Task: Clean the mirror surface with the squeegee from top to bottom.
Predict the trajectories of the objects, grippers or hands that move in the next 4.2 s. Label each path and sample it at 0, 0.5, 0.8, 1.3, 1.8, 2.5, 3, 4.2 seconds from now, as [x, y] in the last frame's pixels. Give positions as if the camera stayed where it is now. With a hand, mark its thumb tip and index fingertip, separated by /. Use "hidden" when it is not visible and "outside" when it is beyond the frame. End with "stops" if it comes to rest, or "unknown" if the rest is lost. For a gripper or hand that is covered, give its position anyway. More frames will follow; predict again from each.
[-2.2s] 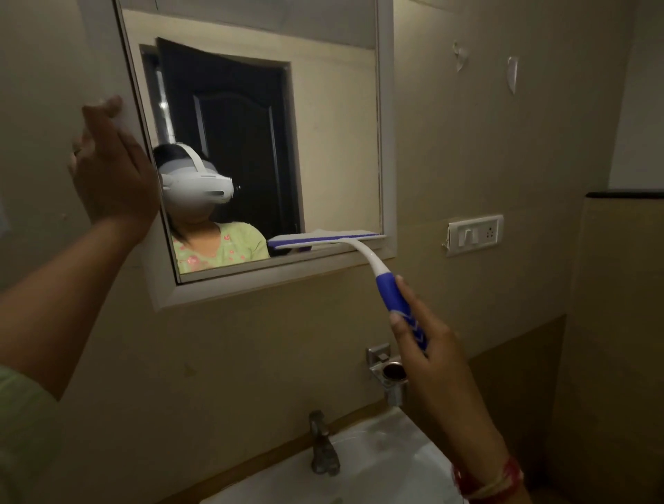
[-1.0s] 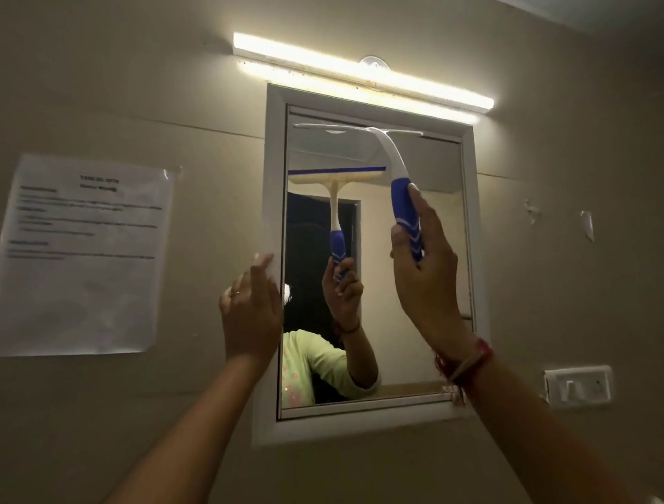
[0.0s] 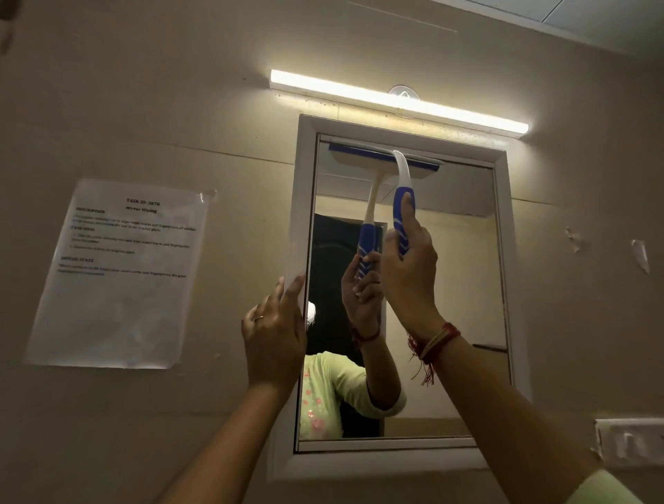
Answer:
blue and white squeegee: [404, 186] [393, 187] [396, 189] [396, 210] [397, 240] [395, 295] [394, 341] outside
right hand: [389, 227]/[412, 192] [377, 227]/[402, 191] [379, 232]/[406, 193] [382, 253]/[407, 213] [382, 287]/[405, 246] [377, 350]/[408, 308] [376, 410]/[401, 360] outside

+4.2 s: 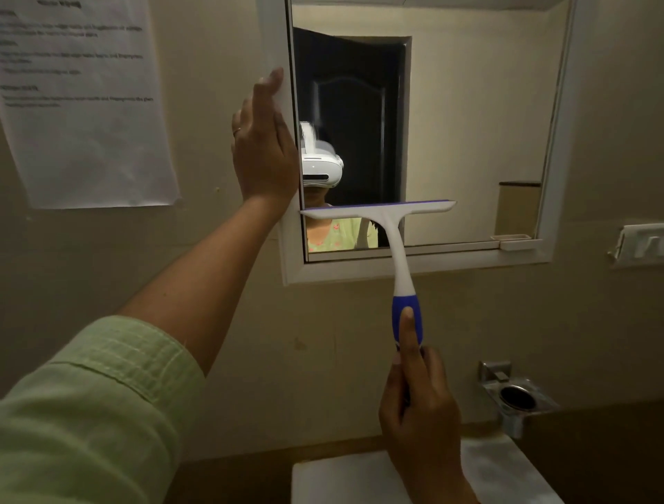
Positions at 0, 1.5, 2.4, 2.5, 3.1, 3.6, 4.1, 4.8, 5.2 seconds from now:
blue and white squeegee: [404, 291] [460, 198] outside outside outside outside [500, 18] [481, 136] [475, 192]
left hand: [267, 105]/[271, 75] [269, 103]/[269, 79] [278, 127]/[275, 112] [277, 127]/[274, 110] [282, 128]/[277, 110] [279, 129]/[275, 111] [279, 129]/[274, 109] stops
right hand: [385, 362]/[404, 303] [454, 270]/[482, 219] [491, 14]/outside outside outside [476, 17]/outside [471, 96]/[500, 42] [457, 202]/[483, 157] [450, 253]/[475, 210]

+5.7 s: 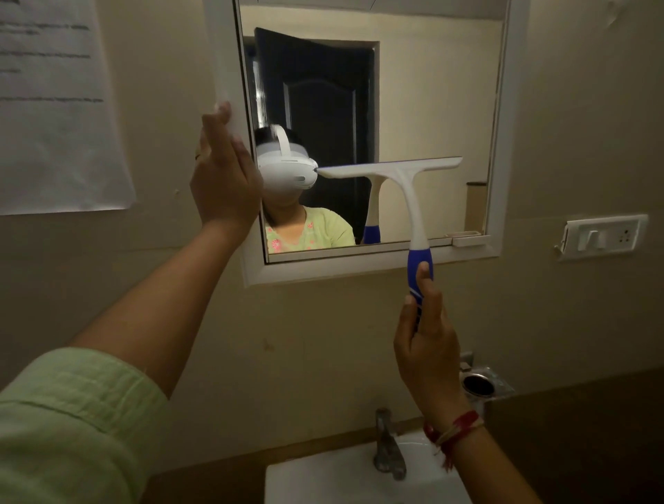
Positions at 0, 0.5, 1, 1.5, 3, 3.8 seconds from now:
blue and white squeegee: [419, 245] [421, 272] [422, 297] [427, 321] outside outside
right hand: [399, 300]/[418, 264] [405, 328]/[420, 290] [404, 353]/[421, 312] [410, 373]/[425, 335] outside outside

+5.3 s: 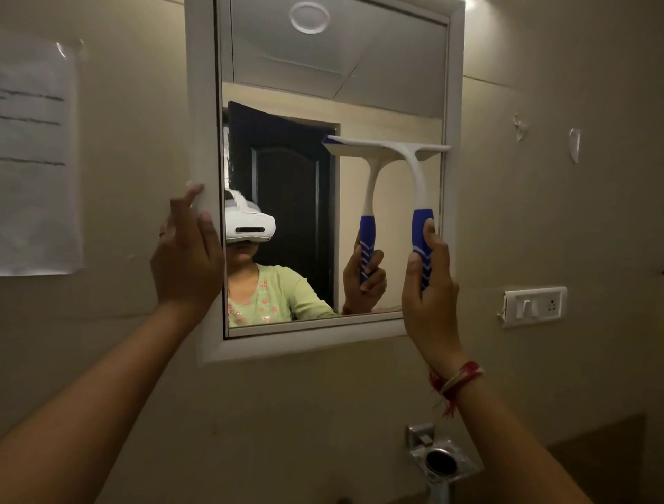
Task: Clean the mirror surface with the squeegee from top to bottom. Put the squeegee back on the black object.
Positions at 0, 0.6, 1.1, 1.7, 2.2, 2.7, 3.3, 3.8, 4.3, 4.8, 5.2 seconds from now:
blue and white squeegee: [422, 207] [420, 258] [419, 285] [419, 337] [422, 375] [425, 399] [429, 317] [438, 314] [497, 301] [536, 354] [553, 434]
left hand: [204, 210]/[199, 187] [200, 211]/[196, 188] [199, 210]/[194, 187] [200, 212]/[195, 193] [199, 213]/[193, 195] [197, 213]/[192, 197] [197, 215]/[195, 200] [202, 214]/[199, 200] [202, 235]/[204, 194] [290, 362]/[269, 314] [338, 495]/[314, 451]
right hand: [410, 256]/[428, 223] [407, 305]/[423, 272] [406, 333]/[424, 298] [408, 391]/[424, 352] [411, 433]/[426, 389] [414, 457]/[425, 411] [423, 374]/[439, 338] [443, 378]/[458, 336] [512, 367]/[504, 324] [577, 439]/[540, 390] outside/[550, 475]

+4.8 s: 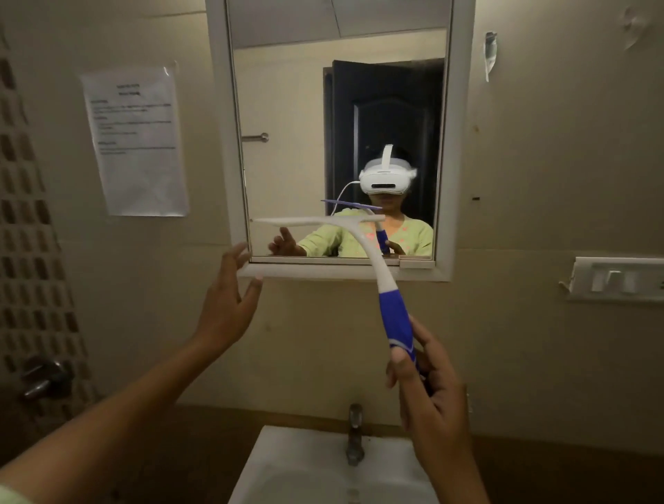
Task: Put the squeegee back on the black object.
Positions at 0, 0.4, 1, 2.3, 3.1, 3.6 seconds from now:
blue and white squeegee: [387, 288] [384, 349] [209, 411] outside outside outside
left hand: [260, 277]/[248, 244] [266, 357]/[255, 328] [106, 477]/[102, 451] outside outside outside
right hand: [395, 355]/[393, 318] [403, 418]/[388, 381] [240, 449]/[225, 436] outside outside outside

